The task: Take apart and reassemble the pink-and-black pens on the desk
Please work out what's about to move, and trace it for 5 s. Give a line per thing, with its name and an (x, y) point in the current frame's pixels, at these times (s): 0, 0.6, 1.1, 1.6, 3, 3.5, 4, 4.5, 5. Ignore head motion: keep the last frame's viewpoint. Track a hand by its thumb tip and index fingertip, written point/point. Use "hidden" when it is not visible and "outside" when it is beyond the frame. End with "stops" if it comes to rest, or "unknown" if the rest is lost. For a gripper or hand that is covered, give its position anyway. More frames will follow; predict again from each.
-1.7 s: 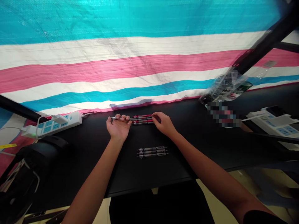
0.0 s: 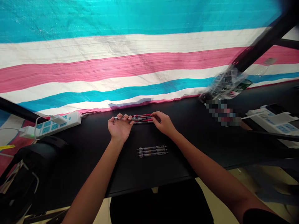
black-and-grey pen: (125, 118) (138, 119) (143, 121) (143, 124) stops
black-and-grey pen: (152, 147) (152, 147) (152, 147) (152, 147) (152, 147) (152, 147) (152, 147) (153, 143) (145, 121)
left hand: (114, 115)/(119, 120) (129, 111)/(134, 117) (136, 123)/(133, 121) (133, 127)/(135, 126) (133, 126)/(133, 124) (133, 125)/(133, 124) (153, 147)/(149, 143) (151, 143)/(149, 140) (138, 122)/(138, 125)
right hand: (153, 118)/(151, 117) (150, 121)/(148, 121) (153, 121)/(153, 120) (154, 125)/(154, 125) (152, 124)/(152, 126) (153, 124)/(153, 125) (154, 120)/(155, 121) (154, 120)/(155, 121) (151, 120)/(154, 127)

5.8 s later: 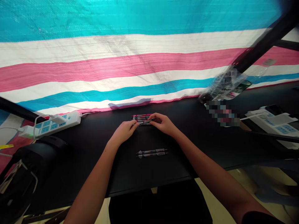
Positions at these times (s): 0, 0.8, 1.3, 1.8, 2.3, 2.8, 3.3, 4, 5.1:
black-and-grey pen: (145, 122) (145, 122) (146, 122) (149, 121) (158, 113) (152, 124) (157, 117) stops
right hand: (150, 123)/(149, 120) (150, 121)/(151, 124) (149, 122)/(150, 121) (150, 121)/(151, 119) (160, 109)/(161, 111) (147, 126)/(148, 126) (152, 117)/(150, 117) (151, 117)/(153, 119) (151, 120)/(152, 120)

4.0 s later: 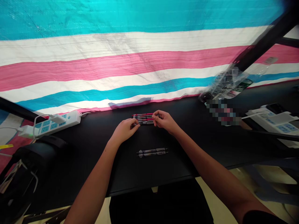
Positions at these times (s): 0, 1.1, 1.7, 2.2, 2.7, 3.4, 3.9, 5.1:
right hand: (151, 116)/(154, 118) (151, 119)/(152, 119) (153, 116)/(154, 118) (153, 116)/(151, 112) (155, 114)/(152, 113) stops

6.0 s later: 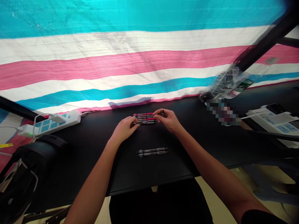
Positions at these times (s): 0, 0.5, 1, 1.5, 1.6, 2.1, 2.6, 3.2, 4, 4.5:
black-and-grey pen: (159, 114) (158, 116) (155, 119) (153, 120) (153, 120) (150, 123) (159, 117) (151, 116) (145, 120) (144, 121)
right hand: (153, 116)/(154, 115) (151, 119)/(152, 118) (150, 120)/(149, 120) (149, 121)/(148, 121) (149, 122)/(148, 121) (146, 125)/(145, 122) (162, 106)/(156, 116) (152, 119)/(154, 117) (151, 121)/(151, 119) (150, 122)/(150, 120)

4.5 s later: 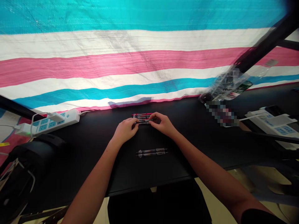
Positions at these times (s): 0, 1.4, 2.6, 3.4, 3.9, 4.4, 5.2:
left hand: (138, 124)/(140, 124) (136, 118)/(139, 116) (139, 118)/(133, 117) (139, 121)/(139, 117) (136, 121)/(137, 119) (136, 121)/(138, 120) (139, 125)/(142, 124)

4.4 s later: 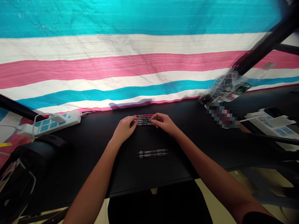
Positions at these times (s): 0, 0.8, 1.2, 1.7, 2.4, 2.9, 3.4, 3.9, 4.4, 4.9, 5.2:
black-and-grey pen: (144, 121) (145, 123) (145, 124) (144, 123) (134, 119) (131, 120) (122, 117) (123, 117) (125, 118) (132, 119) (132, 120)
left hand: (137, 122)/(139, 121) (140, 126)/(143, 125) (140, 126)/(142, 125) (139, 126)/(142, 125) (134, 116)/(133, 112) (121, 114)/(125, 120) (109, 114)/(116, 118) (112, 115)/(116, 118) (116, 115)/(120, 119) (122, 117)/(126, 119) (121, 117)/(125, 121)
right hand: (151, 121)/(152, 121) (149, 126)/(150, 121) (150, 125)/(151, 122) (151, 123)/(153, 126) (151, 123)/(152, 126) (148, 126)/(149, 127) (153, 125)/(153, 125) (152, 124)/(154, 125) (155, 118)/(153, 119) (153, 118)/(151, 119) (154, 118)/(149, 116)

